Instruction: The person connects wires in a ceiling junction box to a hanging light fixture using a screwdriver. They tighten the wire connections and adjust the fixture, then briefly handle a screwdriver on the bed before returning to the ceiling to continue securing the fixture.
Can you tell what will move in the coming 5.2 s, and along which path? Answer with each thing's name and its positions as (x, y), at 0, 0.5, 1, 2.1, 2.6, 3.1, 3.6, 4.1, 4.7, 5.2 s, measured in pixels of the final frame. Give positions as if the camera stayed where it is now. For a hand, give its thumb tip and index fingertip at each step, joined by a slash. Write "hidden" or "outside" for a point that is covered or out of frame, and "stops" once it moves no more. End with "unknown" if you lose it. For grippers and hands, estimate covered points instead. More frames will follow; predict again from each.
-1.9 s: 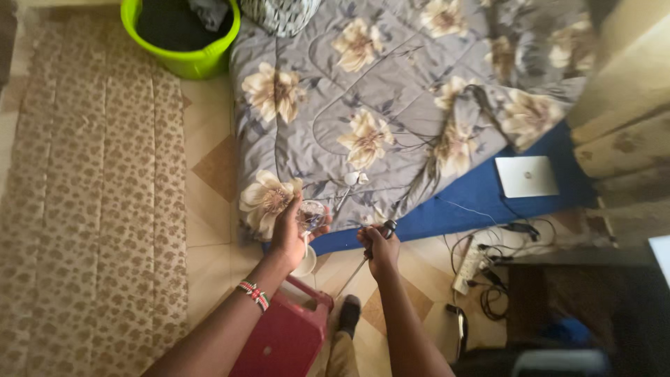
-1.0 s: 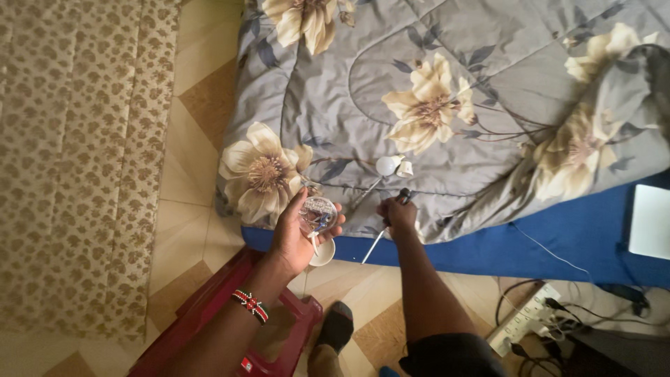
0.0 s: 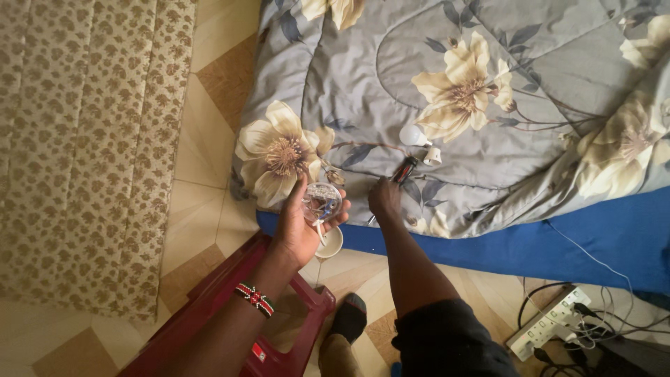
clear-handled tester screwdriver: (381, 208) (363, 245) hidden hidden hidden hidden hidden hidden hidden hidden
left hand: (299, 171)/(334, 183) (264, 170)/(316, 165) unknown
right hand: (376, 186)/(380, 186) (392, 266)/(375, 232) unknown

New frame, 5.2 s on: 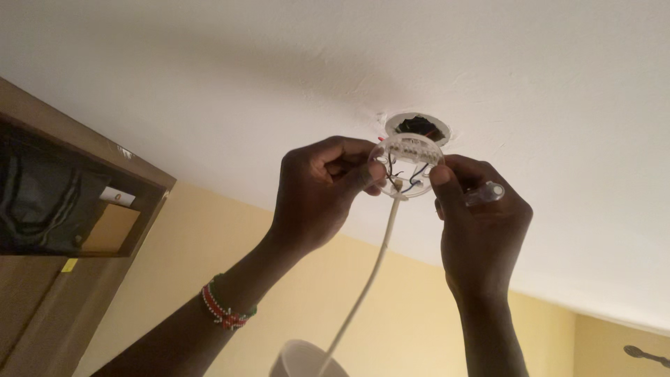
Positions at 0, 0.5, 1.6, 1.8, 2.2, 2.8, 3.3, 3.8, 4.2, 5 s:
clear-handled tester screwdriver: (476, 196) (478, 190) (474, 187) (475, 186) (448, 201) (426, 204) (433, 196) (433, 191) (428, 183) (432, 168)
left hand: (379, 164)/(381, 158) (384, 153)/(388, 157) (384, 154)/(389, 158) (387, 153)/(389, 156) (385, 149)/(388, 154) (386, 157)/(387, 161) (388, 157)/(388, 166) (389, 155)/(386, 164) (389, 160)/(386, 166) (389, 164)/(386, 169)
right hand: (436, 168)/(437, 165) (434, 163)/(435, 160) (430, 164)/(439, 167) (432, 161)/(440, 161) (414, 173)/(419, 162) (411, 178)/(408, 157) (412, 173)/(411, 159) (407, 171)/(409, 163) (400, 168)/(406, 166) (403, 167)/(405, 161)

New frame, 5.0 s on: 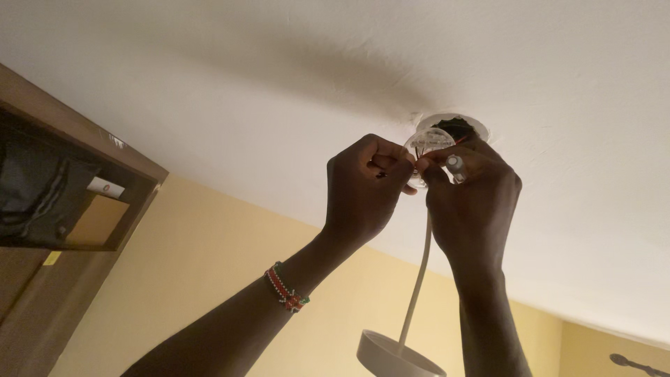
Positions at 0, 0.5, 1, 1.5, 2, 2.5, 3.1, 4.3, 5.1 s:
clear-handled tester screwdriver: (455, 165) (471, 165) (469, 168) (464, 170) (465, 161) (462, 161) (454, 170) (461, 172) (456, 164)
left hand: (411, 158)/(407, 163) (410, 157)/(405, 163) (413, 158)/(407, 164) (418, 155)/(412, 162) (416, 154)/(410, 162) (419, 151)/(412, 161) (427, 153)/(412, 164) (419, 148)/(410, 153) (419, 149)/(413, 155)
right hand: (425, 162)/(427, 156) (419, 165)/(429, 160) (419, 164)/(436, 167) (429, 160)/(436, 165) (432, 155)/(438, 163) (432, 158)/(434, 164) (429, 153)/(440, 169) (439, 143)/(437, 139) (443, 148)/(433, 148)

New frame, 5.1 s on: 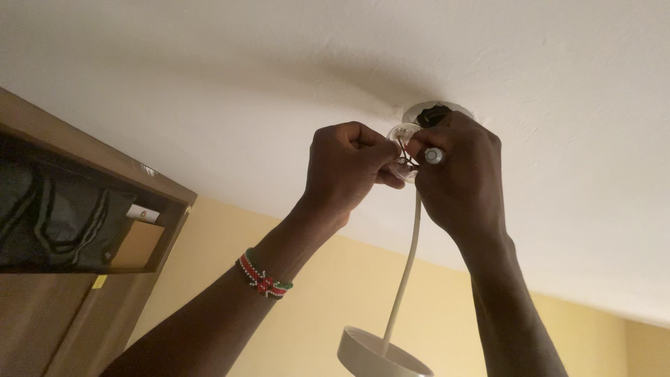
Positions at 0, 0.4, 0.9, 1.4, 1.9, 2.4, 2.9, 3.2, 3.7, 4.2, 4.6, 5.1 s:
clear-handled tester screwdriver: (433, 156) (431, 154) (430, 166) (426, 174) (422, 185) (409, 185) (419, 183) (431, 182) (430, 197) (459, 202) (470, 190) (458, 191)
left hand: (396, 146)/(392, 153) (398, 145)/(392, 152) (395, 145)/(388, 156) (399, 152)/(390, 158) (398, 150)/(395, 129) (402, 155)/(393, 157) (406, 163)/(404, 140) (411, 160)/(411, 124) (400, 147)/(398, 126) (401, 153)/(401, 130) (401, 155)/(403, 133) (402, 158)/(401, 131)
right hand: (419, 142)/(410, 143) (422, 142)/(410, 144) (415, 145)/(420, 148) (414, 147)/(417, 146) (414, 153)/(414, 147) (419, 163)/(416, 161) (414, 158)/(416, 161) (413, 156)/(418, 162) (418, 164)/(408, 149) (492, 155)/(459, 166) (445, 189)/(480, 192) (452, 190)/(466, 180)

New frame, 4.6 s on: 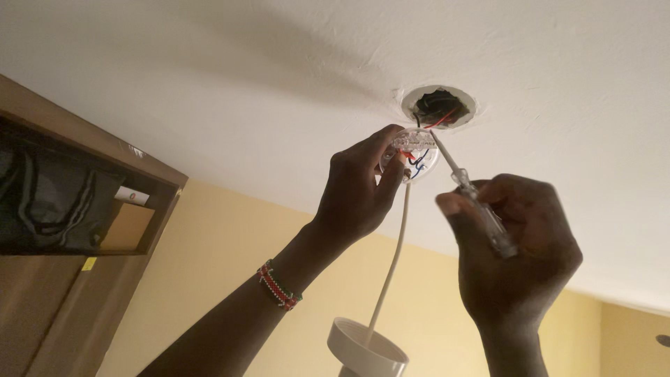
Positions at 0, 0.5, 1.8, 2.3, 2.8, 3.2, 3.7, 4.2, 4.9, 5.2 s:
pendant light fixture with clear round base and white cord: (412, 154) (413, 155) (415, 169) (419, 172) (421, 172) (422, 173) (421, 175) stops
clear-handled tester screwdriver: (472, 195) (460, 195) (451, 180) (454, 187) (456, 185) (457, 187) (460, 190) (460, 182) (462, 189) (459, 189)
left hand: (401, 154)/(404, 131) (402, 158)/(401, 129) (405, 169)/(406, 141) (407, 173)/(409, 145) (410, 174)/(412, 145) (412, 173)/(412, 144) (411, 174)/(413, 147) (412, 176)/(413, 150) (412, 175)/(416, 154) (412, 176)/(414, 147)
right hand: (447, 193)/(482, 196) (454, 194)/(469, 184) (453, 183)/(461, 179) (443, 180)/(469, 180) (455, 190)/(475, 194) (448, 182)/(469, 185) (456, 190)/(481, 195) (455, 175)/(473, 180) (457, 181)/(478, 191) (452, 192)/(468, 186)

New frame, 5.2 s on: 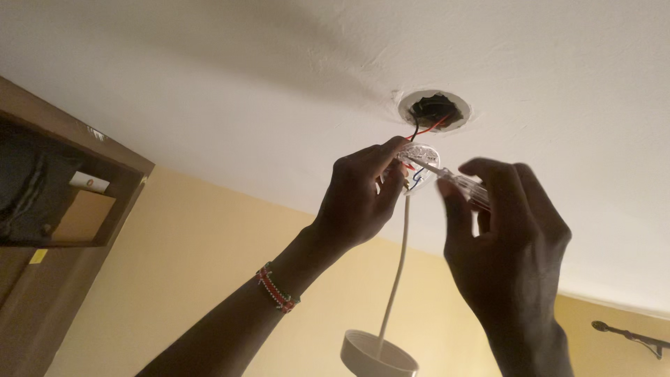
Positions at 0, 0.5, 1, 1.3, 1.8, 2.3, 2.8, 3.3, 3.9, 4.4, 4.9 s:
pendant light fixture with clear round base and white cord: (417, 168) (413, 166) (409, 163) (405, 166) (406, 166) (404, 170) (404, 167) (395, 153) (400, 141) (408, 142) (406, 140)
clear-handled tester screwdriver: (452, 179) (450, 180) (447, 174) (446, 176) (447, 178) (441, 181) (444, 181) (504, 201) (416, 190) (416, 185) (410, 180)
left hand: (403, 166)/(407, 136) (400, 166)/(403, 138) (395, 161)/(400, 135) (393, 165)/(398, 138) (395, 164)/(396, 139) (391, 165)/(398, 139) (391, 164)/(398, 143) (381, 151)/(387, 128) (391, 136)/(391, 113) (392, 143)/(394, 117) (395, 141)/(391, 116)
right hand: (445, 182)/(461, 177) (448, 178)/(458, 177) (452, 188)/(462, 177) (445, 178)/(458, 173) (446, 177)/(460, 177) (445, 186)/(450, 175) (447, 183)/(457, 180) (501, 194)/(529, 183) (416, 165)/(404, 164) (411, 169)/(409, 156) (403, 168)/(399, 146)

